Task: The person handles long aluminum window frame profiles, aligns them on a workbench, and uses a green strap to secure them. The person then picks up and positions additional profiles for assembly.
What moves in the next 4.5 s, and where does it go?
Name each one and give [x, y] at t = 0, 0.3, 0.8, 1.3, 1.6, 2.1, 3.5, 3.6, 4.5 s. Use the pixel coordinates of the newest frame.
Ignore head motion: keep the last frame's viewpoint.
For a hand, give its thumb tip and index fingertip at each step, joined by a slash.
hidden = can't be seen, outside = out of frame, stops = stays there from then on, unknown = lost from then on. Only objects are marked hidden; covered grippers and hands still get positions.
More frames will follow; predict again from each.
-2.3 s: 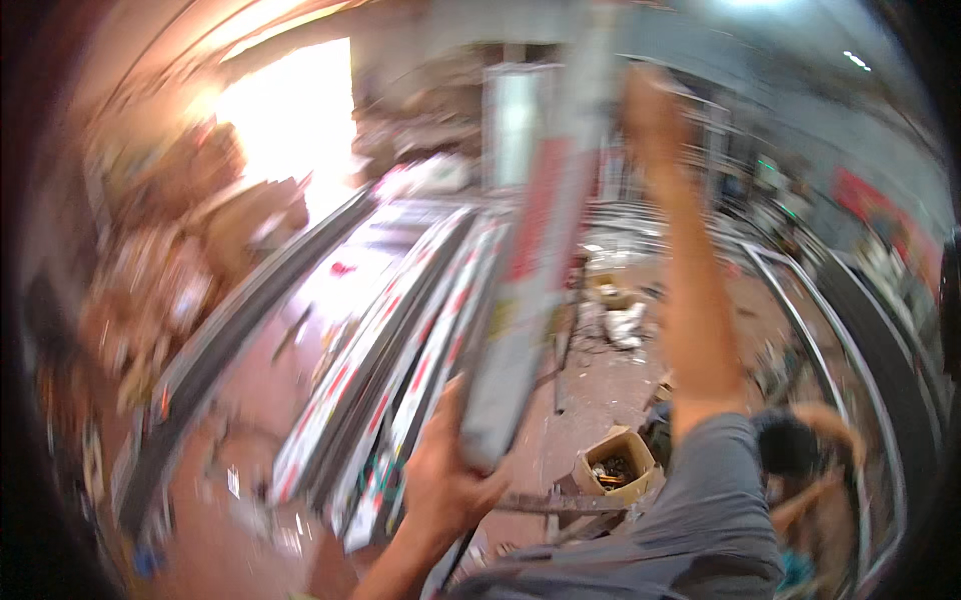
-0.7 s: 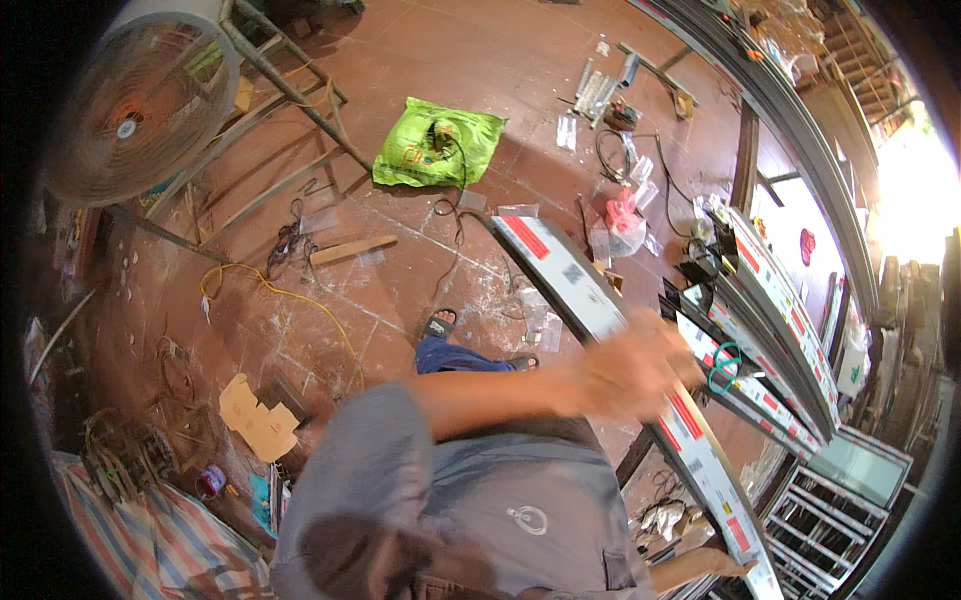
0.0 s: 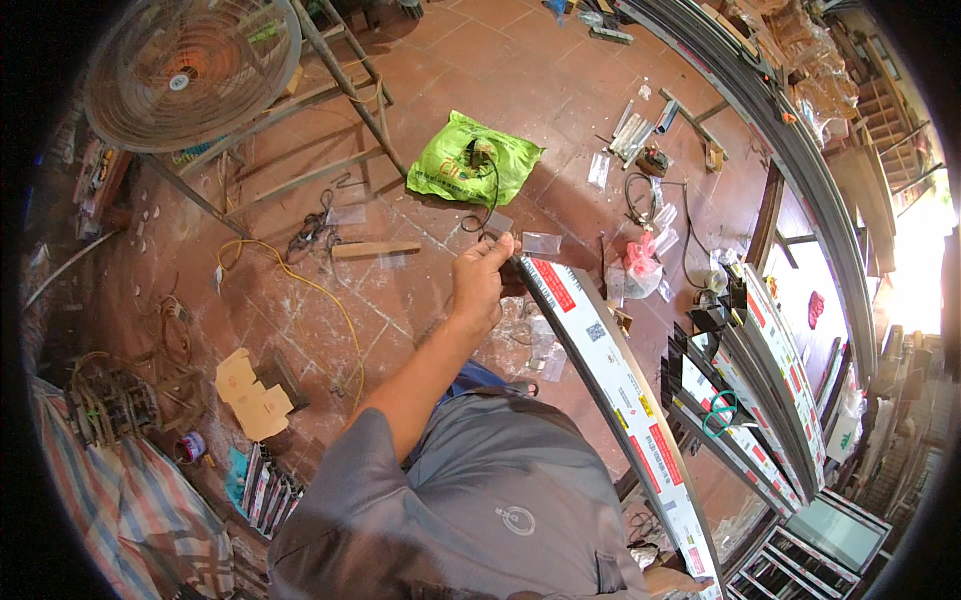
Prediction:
long aluminum profile with white and red film: [628, 405] [623, 427] [604, 444] [713, 531] [729, 544] [726, 554] [718, 578] stops
black rubber seal strip: [514, 258] [504, 282] [468, 281] hidden hidden hidden hidden hidden hidden
left hand: [508, 235]/[517, 249] [485, 236]/[498, 251] [450, 221]/[432, 213] [613, 484]/[676, 446] [641, 504]/[685, 472] [630, 489]/[684, 468] [621, 481]/[678, 468] [625, 484]/[681, 472] [627, 494]/[674, 478]
right hand: [717, 558]/[713, 550] [717, 553]/[712, 545] [713, 559]/[709, 550] [706, 530]/[705, 511] [696, 535]/[696, 521] [709, 554]/[701, 557] [716, 596]/[706, 593] [717, 592]/[706, 594] outside/[707, 599]

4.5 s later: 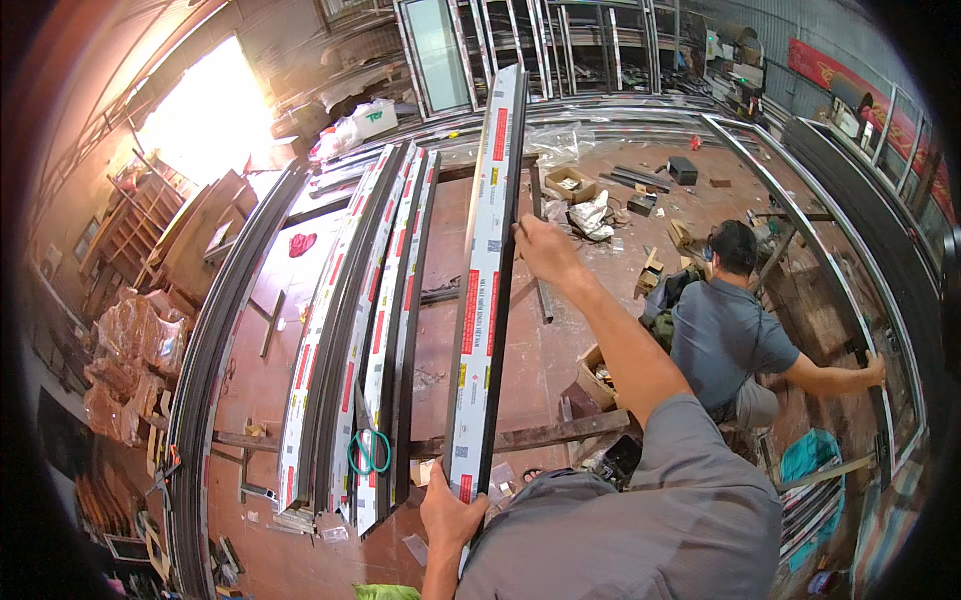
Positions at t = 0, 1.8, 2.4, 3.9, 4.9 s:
long aluminum profile with white and red film: [488, 262] [515, 258] [508, 205] [490, 246] [488, 340]
left hand: [482, 495]/[440, 458] [478, 482]/[439, 433] [487, 485]/[439, 438] [494, 527]/[455, 494] [481, 535]/[441, 509]
right hand: [516, 227]/[527, 237] [553, 196]/[555, 202] [550, 73]/[556, 79] outside [508, 293]/[483, 304]

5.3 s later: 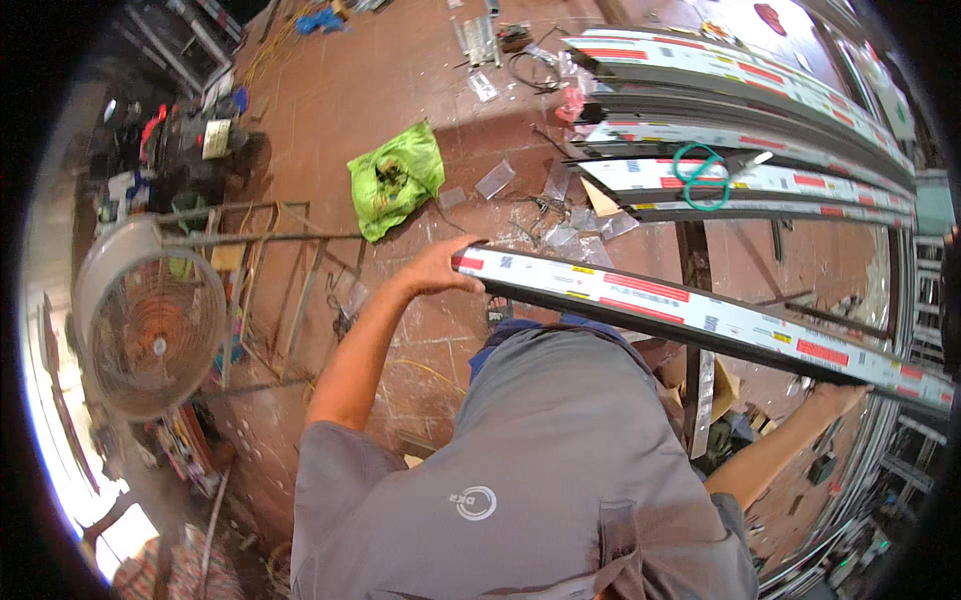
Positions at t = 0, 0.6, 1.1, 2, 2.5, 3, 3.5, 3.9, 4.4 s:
long aluminum profile with white and red film: [706, 319] [717, 331] [708, 342] [695, 341] [691, 340] [803, 350] [911, 351] [904, 376] [900, 377]
black rubber seal strip: hidden [463, 285] [460, 294] [441, 284] [444, 287] hidden hidden hidden hidden
left hand: [479, 291]/[484, 248] [447, 283]/[446, 285] [451, 291]/[446, 294] [439, 285]/[433, 289] [439, 288]/[436, 291] [455, 287]/[457, 231] [704, 349]/[752, 273] [668, 344]/[698, 273] [656, 323]/[670, 277]
right hand: [879, 379]/[868, 343] [872, 390]/[863, 355] [859, 399]/[851, 365] [846, 389]/[839, 358] [839, 385]/[830, 356] [828, 375]/[822, 339] [848, 370]/[843, 341] unknown

